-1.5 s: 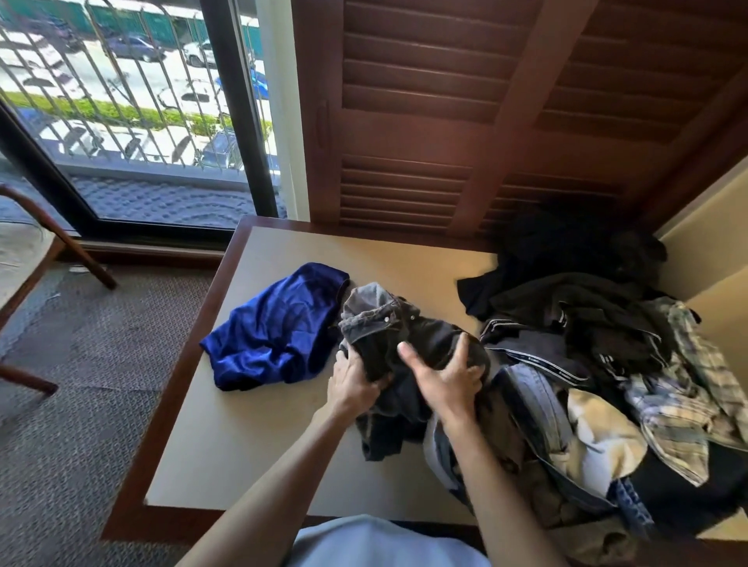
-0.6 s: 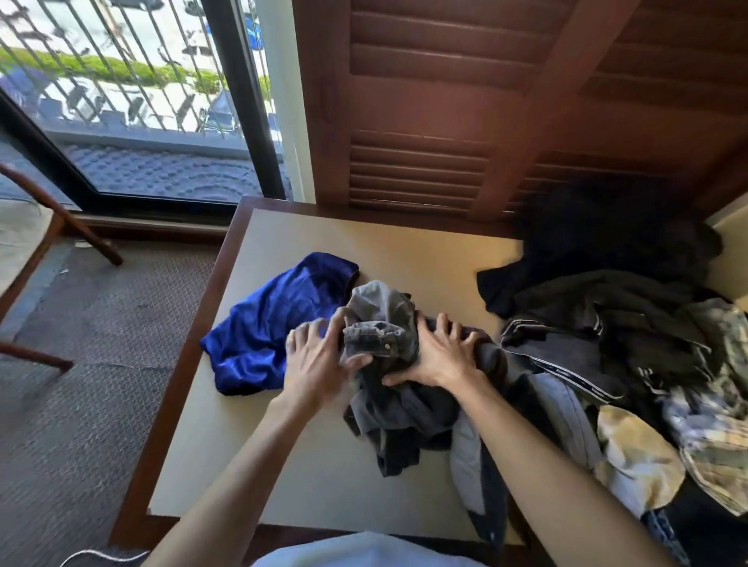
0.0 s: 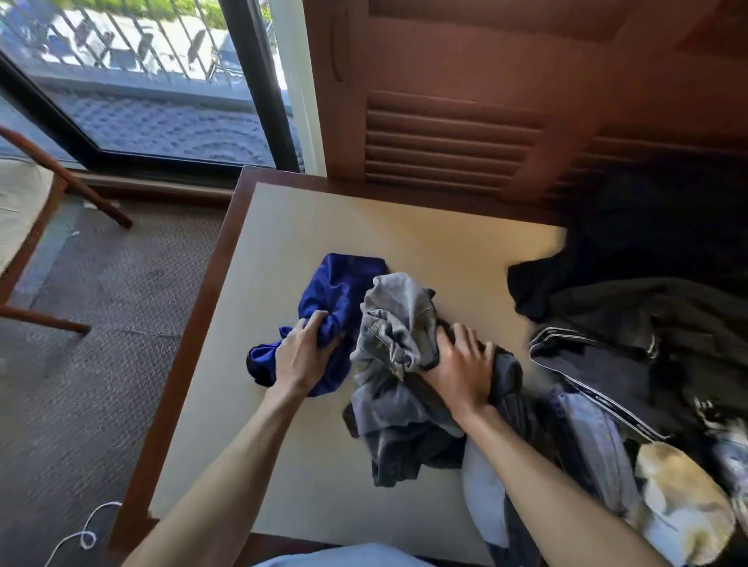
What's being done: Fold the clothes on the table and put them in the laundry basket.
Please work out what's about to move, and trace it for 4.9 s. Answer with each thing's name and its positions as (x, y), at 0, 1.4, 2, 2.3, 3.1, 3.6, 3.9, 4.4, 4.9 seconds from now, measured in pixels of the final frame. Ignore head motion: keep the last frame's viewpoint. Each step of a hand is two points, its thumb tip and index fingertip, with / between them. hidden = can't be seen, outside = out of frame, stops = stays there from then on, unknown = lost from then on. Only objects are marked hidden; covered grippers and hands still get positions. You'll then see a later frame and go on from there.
blue satin garment: (327, 316) (448, 409) (414, 411) (401, 401) outside outside outside outside outside
dark gray jeans with light lining: (415, 380) (525, 521) (499, 463) (496, 457) outside outside outside outside outside
left hand: (342, 335)/(327, 322) (516, 500)/(462, 431) (460, 482)/(423, 447) (420, 443)/(400, 432) outside outside outside outside outside
right hand: (405, 366)/(439, 343) (520, 547)/(571, 489) (463, 456)/(516, 414) (483, 451)/(506, 428) outside outside outside outside outside

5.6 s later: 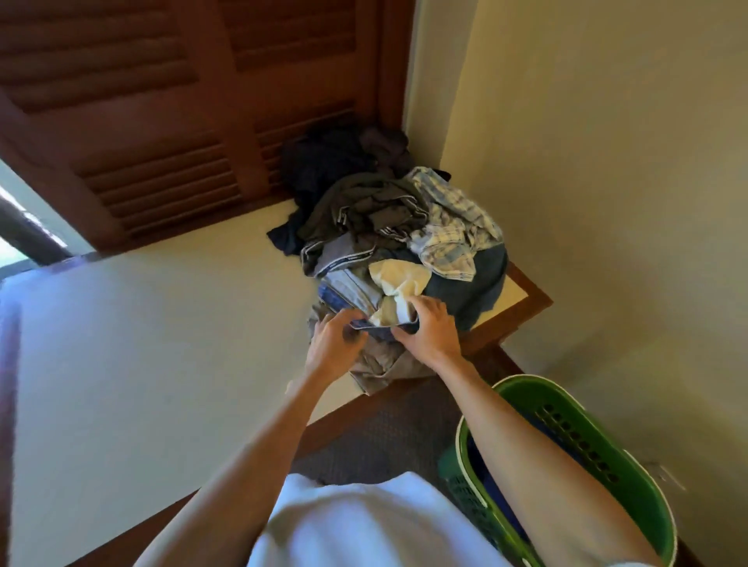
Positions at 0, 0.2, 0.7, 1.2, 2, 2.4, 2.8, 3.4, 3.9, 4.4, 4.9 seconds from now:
charcoal garment with white piping: (360, 220) (360, 220) (360, 220) (343, 219) (154, 310) (174, 339) (146, 339) (159, 344) stops
brown trousers: (376, 362) (376, 362) (376, 362) (376, 362) (376, 362) (376, 362) (376, 362) (376, 362) (304, 325) (313, 323) (264, 314)
blue jeans with white pocket: (418, 292) (412, 290) (361, 297) (361, 297) (361, 297) (361, 297) (361, 297) (367, 299) (388, 276) (385, 279) (375, 260)
left hand: (361, 338)/(363, 321) (317, 328)/(316, 311) (330, 313)/(308, 289) (327, 313)/(299, 285) (130, 282)/(100, 263) (195, 352)/(181, 343) (128, 349)/(108, 343) (276, 332)/(262, 315) (280, 343)/(270, 330) (302, 332)/(280, 307) (240, 352)/(214, 299)
right hand: (394, 330)/(406, 305) (376, 322)/(376, 328) (326, 259)/(352, 237) (324, 241)/(315, 239) (135, 299)/(120, 296) (217, 288)/(255, 275) (146, 343)/(125, 337) (296, 347)/(309, 311) (385, 209)/(379, 197) (373, 305)/(354, 268) (309, 282)/(301, 265)

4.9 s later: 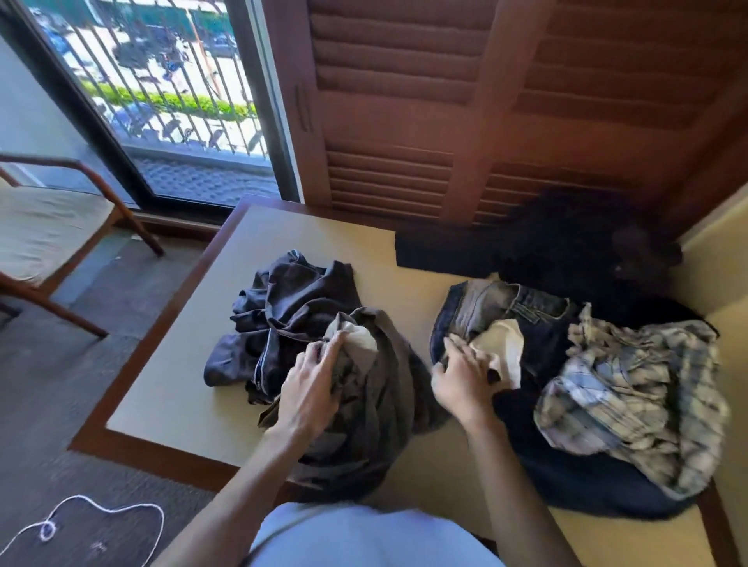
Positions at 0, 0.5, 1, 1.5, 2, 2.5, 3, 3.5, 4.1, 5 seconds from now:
charcoal garment with white piping: (284, 316) (284, 316) (284, 316) (284, 316) (284, 316) (284, 316) (292, 319) (310, 357) (462, 475) outside
brown trousers: (362, 397) (368, 409) (375, 420) (373, 409) (370, 422) (352, 422) (362, 388) (399, 387) outside outside
left hand: (329, 391)/(341, 330) (383, 444)/(395, 392) (361, 442)/(365, 389) (326, 368)/(335, 340) (335, 414)/(346, 379) (304, 325)/(293, 294) (308, 340)/(301, 317) (291, 329)/(281, 331) (473, 515)/(464, 482) outside
right hand: (436, 365)/(441, 338) (403, 386)/(412, 375) (386, 378)/(414, 366) (348, 455)/(363, 420) (304, 426)/(350, 355) (289, 442)/(322, 391) (308, 397)/(346, 368) (372, 368)/(428, 365) outside outside

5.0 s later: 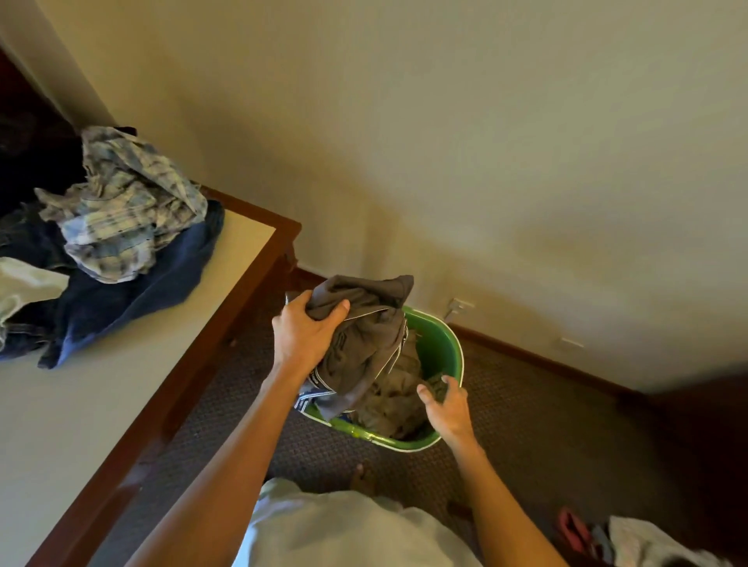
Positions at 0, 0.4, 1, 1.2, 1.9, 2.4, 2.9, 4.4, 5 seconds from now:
charcoal garment with white piping: (356, 339) (343, 369) (343, 369) (343, 369) (343, 369) hidden hidden hidden hidden
plaid shirt: (126, 205) (126, 205) (126, 205) (126, 205) (126, 205) (116, 209) (83, 190) outside outside
blue jeans with white pocket: (82, 298) (82, 298) (82, 298) (82, 298) (82, 298) (84, 296) (86, 317) (139, 280) (139, 280)
dark navy garment: (29, 158) (29, 158) (29, 158) (29, 158) (29, 158) (29, 158) (29, 158) (29, 158) outside
left hand: (345, 302)/(333, 303) (336, 333)/(322, 319) (210, 341)/(204, 333) (143, 344)/(137, 333) (18, 258)/outside (59, 281)/(22, 261) outside outside outside
right hand: (418, 388)/(442, 377) (411, 379)/(426, 371) (292, 338)/(307, 328) (231, 332)/(249, 321) (95, 208)/(155, 189) (83, 238)/(136, 209) (81, 167)/(95, 167) outside outside

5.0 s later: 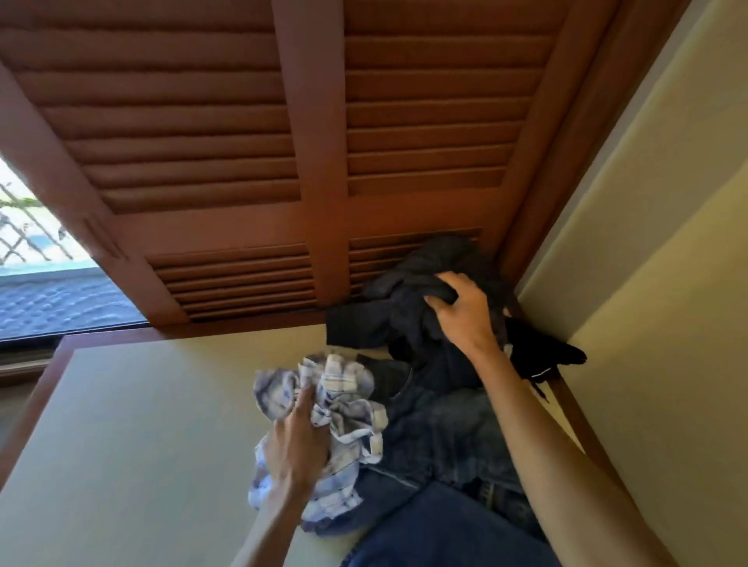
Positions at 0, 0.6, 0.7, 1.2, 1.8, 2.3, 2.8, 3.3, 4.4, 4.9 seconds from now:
plaid shirt: (325, 433) (97, 565) outside outside outside outside outside outside outside outside
dark navy garment: (432, 306) (189, 564) outside outside outside outside outside outside hidden hidden
left hand: (308, 433)/(312, 378) (86, 564)/(89, 526) outside/(116, 527) outside/(117, 548) outside outside outside outside outside outside
right hand: (426, 296)/(428, 281) (248, 491)/(245, 492) (256, 550)/(254, 528) (192, 563)/(204, 536) outside outside/(129, 537) outside/(112, 564) outside outside outside

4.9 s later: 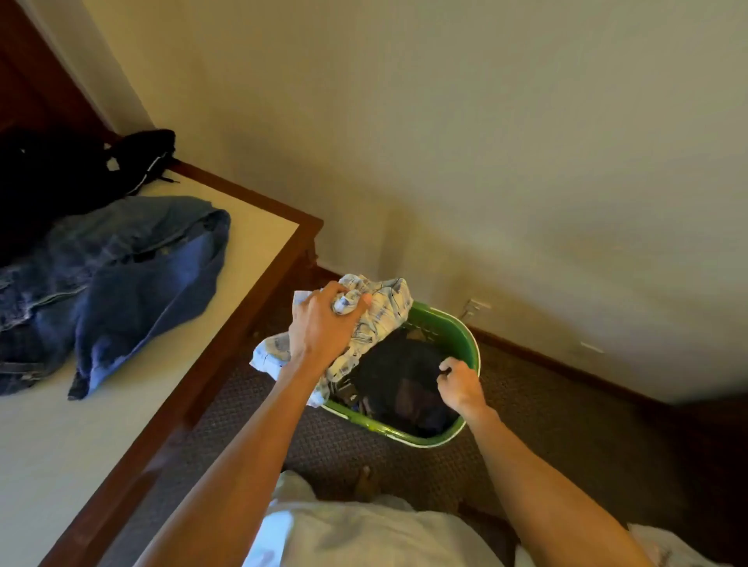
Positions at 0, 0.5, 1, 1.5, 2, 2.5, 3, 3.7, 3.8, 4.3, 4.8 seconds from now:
plaid shirt: (345, 327) (385, 380) (385, 380) (385, 380) hidden hidden hidden hidden hidden hidden hidden
blue jeans with white pocket: (111, 286) (111, 286) (111, 286) (111, 286) (111, 286) (58, 287) outside outside stops
black shirt with white piping: (64, 178) (64, 178) (64, 178) (64, 178) (64, 178) (63, 191) (110, 240) (68, 258) (83, 274) (86, 319) (157, 290)
left hand: (366, 293)/(348, 289) (382, 328)/(372, 323) (212, 314)/(215, 318) (39, 307)/(41, 312) (101, 246)/(41, 250) (89, 303)/(6, 283) outside outside outside (5, 284)/(10, 281) (21, 289)/(57, 299)
right hand: (442, 377)/(438, 369) (433, 388)/(435, 385) (291, 319)/(288, 315) (128, 275)/(132, 265) (17, 203)/(55, 176) (43, 208)/(57, 203) (123, 320)/(119, 314) (31, 302)/(46, 276) (82, 269)/(99, 223) (93, 352)/(81, 349) (89, 246)/(112, 240)

